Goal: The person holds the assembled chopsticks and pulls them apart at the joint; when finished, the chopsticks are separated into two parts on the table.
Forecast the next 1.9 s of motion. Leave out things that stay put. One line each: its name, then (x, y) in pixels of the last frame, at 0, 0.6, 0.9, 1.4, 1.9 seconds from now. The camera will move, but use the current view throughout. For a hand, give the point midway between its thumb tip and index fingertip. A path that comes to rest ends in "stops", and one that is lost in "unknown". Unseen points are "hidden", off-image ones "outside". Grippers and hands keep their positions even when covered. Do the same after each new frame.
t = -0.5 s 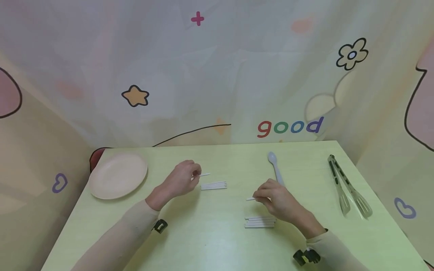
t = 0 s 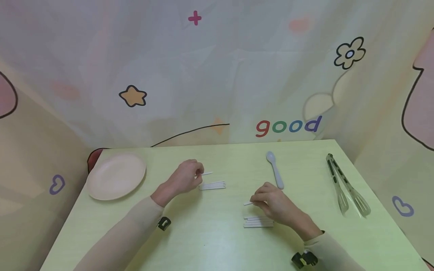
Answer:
short white chopstick tip section: (204, 174) (209, 176) (211, 178) (214, 179) (214, 181)
short white chopstick handle section: (250, 202) (251, 208) (251, 210) (250, 212) (252, 214)
left hand: (205, 173) (210, 174) (212, 175) (215, 176) (215, 177)
right hand: (252, 198) (253, 203) (253, 204) (252, 206) (253, 208)

